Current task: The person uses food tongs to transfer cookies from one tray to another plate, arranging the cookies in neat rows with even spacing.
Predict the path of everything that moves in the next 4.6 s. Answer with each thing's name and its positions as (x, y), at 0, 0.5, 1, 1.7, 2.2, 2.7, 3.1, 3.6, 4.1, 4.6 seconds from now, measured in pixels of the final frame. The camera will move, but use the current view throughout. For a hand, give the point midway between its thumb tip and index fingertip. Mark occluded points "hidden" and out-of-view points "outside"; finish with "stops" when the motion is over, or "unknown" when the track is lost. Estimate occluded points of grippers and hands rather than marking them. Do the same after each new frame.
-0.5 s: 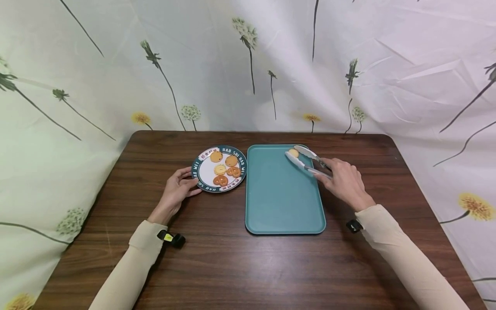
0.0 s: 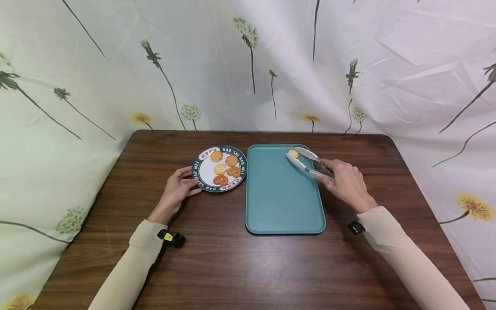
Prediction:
metal food tongs with white tips: (311, 164) (310, 164) (304, 161) (289, 160) (274, 160) (258, 163) (245, 165) (236, 168) (229, 170) (227, 170)
round pale yellow cookie: (293, 154) (293, 154) (286, 151) (270, 151) (254, 152) (238, 156) (225, 159) (216, 163) (209, 165) (207, 166)
right hand: (309, 167) (308, 168) (302, 166) (286, 164) (271, 164) (255, 167) (242, 168) (234, 171) (226, 172) (223, 173)

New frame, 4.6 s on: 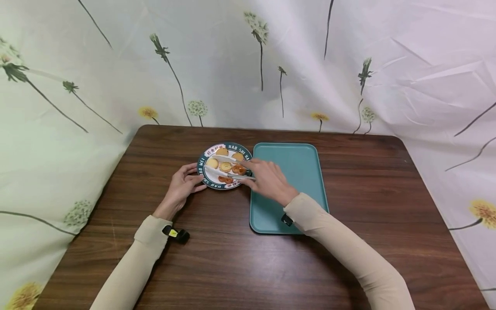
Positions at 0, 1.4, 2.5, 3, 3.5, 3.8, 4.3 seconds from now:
metal food tongs with white tips: (233, 169) (250, 164) (315, 158) (334, 161) (346, 168) (347, 170) (348, 173)
right hand: (229, 171) (247, 165) (309, 161) (329, 165) (341, 169) (342, 174) (341, 178)

